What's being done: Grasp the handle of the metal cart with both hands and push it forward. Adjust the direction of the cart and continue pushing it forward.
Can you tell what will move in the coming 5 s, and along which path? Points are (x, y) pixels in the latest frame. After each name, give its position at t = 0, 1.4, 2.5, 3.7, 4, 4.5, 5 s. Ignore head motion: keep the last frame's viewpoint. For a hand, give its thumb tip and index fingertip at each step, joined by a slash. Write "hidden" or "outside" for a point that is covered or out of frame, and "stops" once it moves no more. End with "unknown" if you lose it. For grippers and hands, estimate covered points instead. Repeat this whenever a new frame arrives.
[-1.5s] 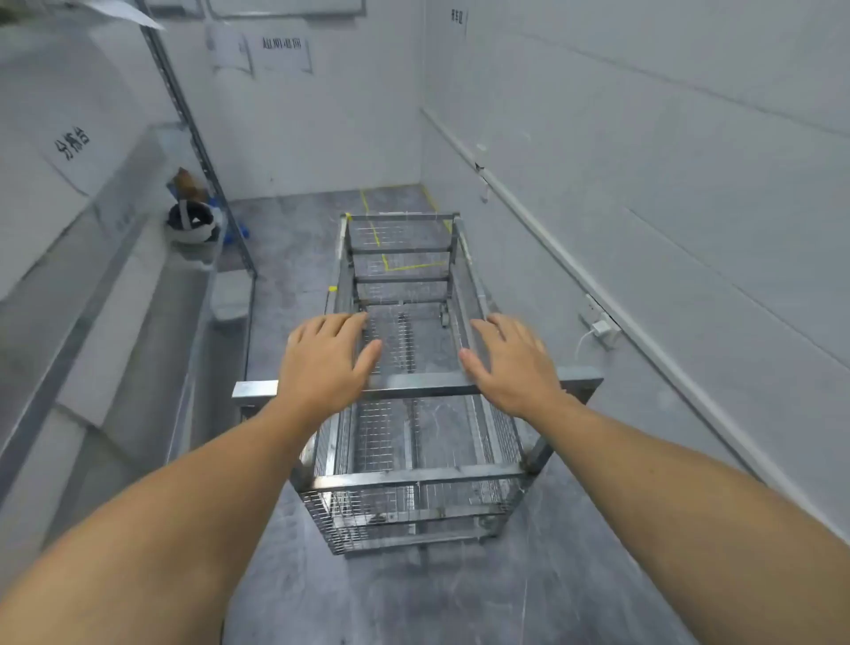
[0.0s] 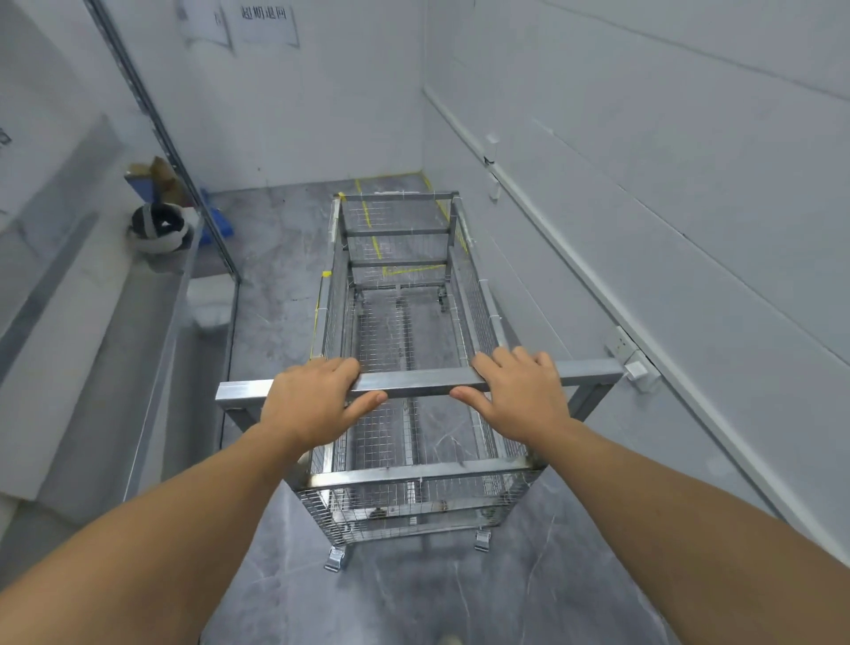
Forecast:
metal wire cage cart: (409, 372) (374, 172) (384, 109) (382, 72) stops
left hand: (384, 392)/(349, 388) (357, 185)/(335, 187) (371, 119)/(354, 122) (369, 75)/(356, 83) stops
right hand: (456, 384)/(482, 374) (398, 186)/(419, 192) (402, 120)/(418, 127) (394, 83)/(406, 87) (392, 76)/(405, 82) stops

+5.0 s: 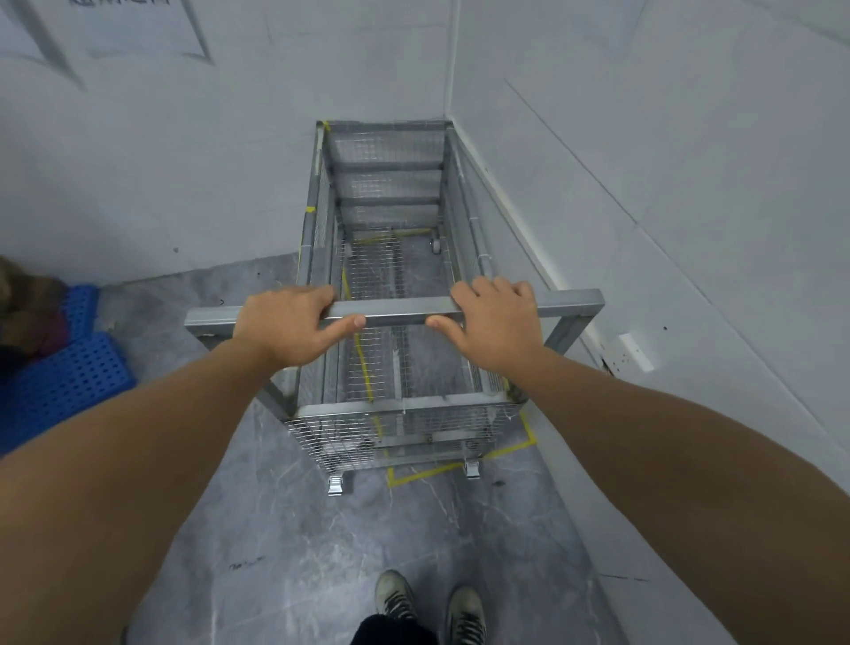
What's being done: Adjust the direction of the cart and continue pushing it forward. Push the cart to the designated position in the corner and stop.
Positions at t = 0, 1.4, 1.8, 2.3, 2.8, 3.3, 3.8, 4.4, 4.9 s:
metal wire cage cart: (394, 303) (393, 298) (393, 298) (383, 301) (349, 303) (364, 303) (367, 301) stops
left hand: (361, 316)/(325, 313) (365, 316)/(323, 317) (361, 317)/(319, 315) (359, 315)/(321, 313) (328, 323)/(296, 313) stops
right hand: (433, 314)/(463, 302) (432, 312)/(466, 304) (430, 311)/(464, 304) (430, 313)/(463, 304) (388, 317)/(424, 310) (387, 322)/(432, 313) (387, 317)/(436, 309) (388, 321)/(434, 308) (388, 316)/(427, 307)

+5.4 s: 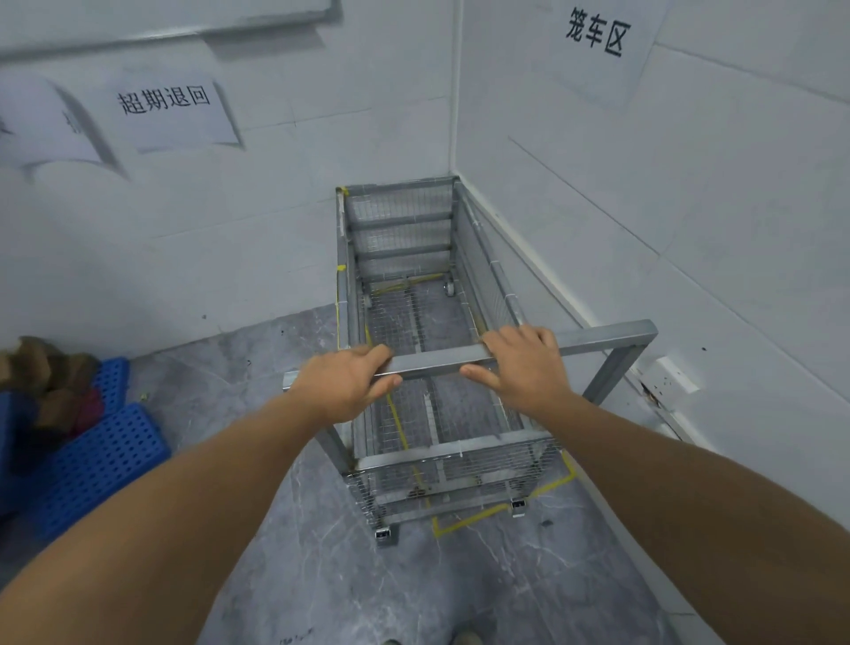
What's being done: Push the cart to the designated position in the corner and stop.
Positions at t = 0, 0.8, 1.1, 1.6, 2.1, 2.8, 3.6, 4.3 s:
metal wire cage cart: (425, 356) (409, 357) (408, 356) (439, 350) (497, 331) (521, 312) (579, 296) (591, 313)
left hand: (399, 374)/(383, 364) (360, 377)/(362, 358) (365, 375)/(366, 355) (423, 369)/(415, 353) (468, 352)/(447, 341) (530, 330)/(493, 326) (573, 315)/(534, 316) (586, 321)/(537, 297)
right hand: (463, 362)/(488, 351) (484, 341)/(502, 350) (492, 340)/(506, 350) (534, 324)/(548, 337) (558, 317)/(574, 319) (600, 296)/(606, 291) (619, 297)/(633, 286) (629, 308)/(622, 285)

